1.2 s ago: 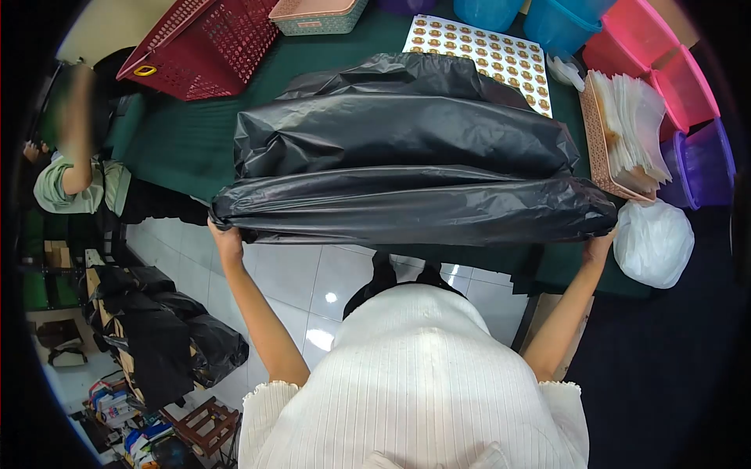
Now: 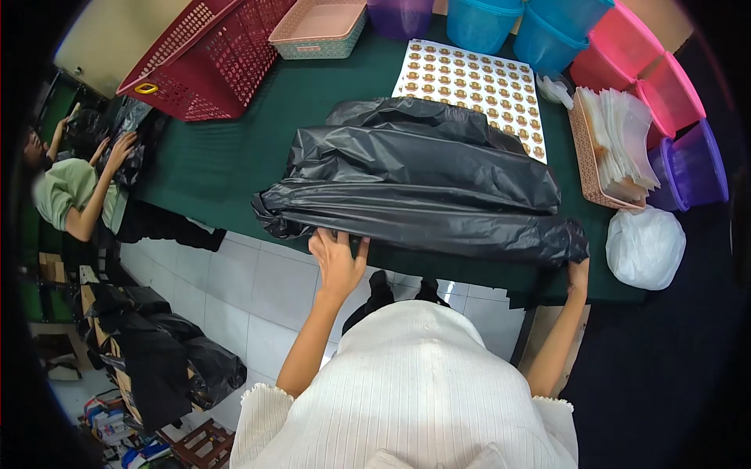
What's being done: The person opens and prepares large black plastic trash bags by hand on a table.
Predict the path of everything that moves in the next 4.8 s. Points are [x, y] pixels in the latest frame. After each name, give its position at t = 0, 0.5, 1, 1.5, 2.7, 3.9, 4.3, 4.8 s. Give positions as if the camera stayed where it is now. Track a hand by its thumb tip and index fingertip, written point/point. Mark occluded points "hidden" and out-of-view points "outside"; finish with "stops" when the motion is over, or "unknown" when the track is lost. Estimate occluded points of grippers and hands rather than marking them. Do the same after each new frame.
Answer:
large black plastic trash bag: [420, 185] [425, 183] [432, 173] hidden hidden [439, 154] [426, 133] [417, 109]
left hand: [364, 242]/[347, 226] [375, 230]/[370, 214] [384, 221]/[383, 201] unknown
right hand: [567, 248]/[575, 236] [569, 262]/[587, 286] [398, 227]/[407, 208] unknown

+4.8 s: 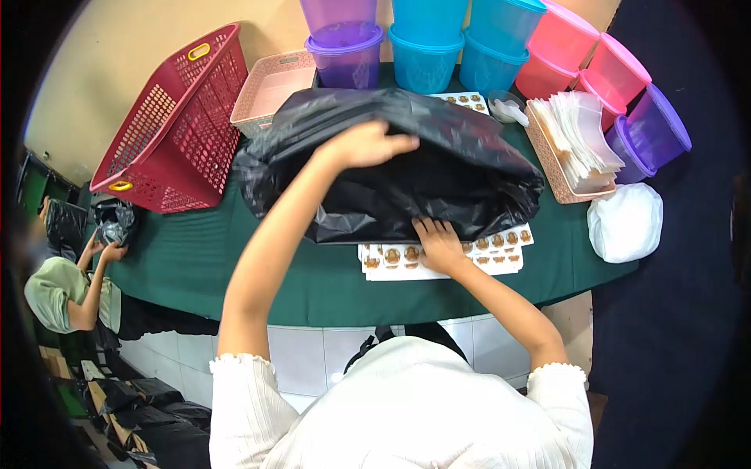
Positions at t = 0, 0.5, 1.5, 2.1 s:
large black plastic trash bag: [393, 174] [414, 135] [405, 227] [390, 248]
left hand: [415, 142]/[401, 132] [391, 45]/[382, 8] [419, 393]/[417, 387] [398, 361]/[399, 350]
right hand: [421, 258]/[414, 223] [473, 244]/[461, 230] [382, 172]/[359, 164] [348, 265]/[321, 250]

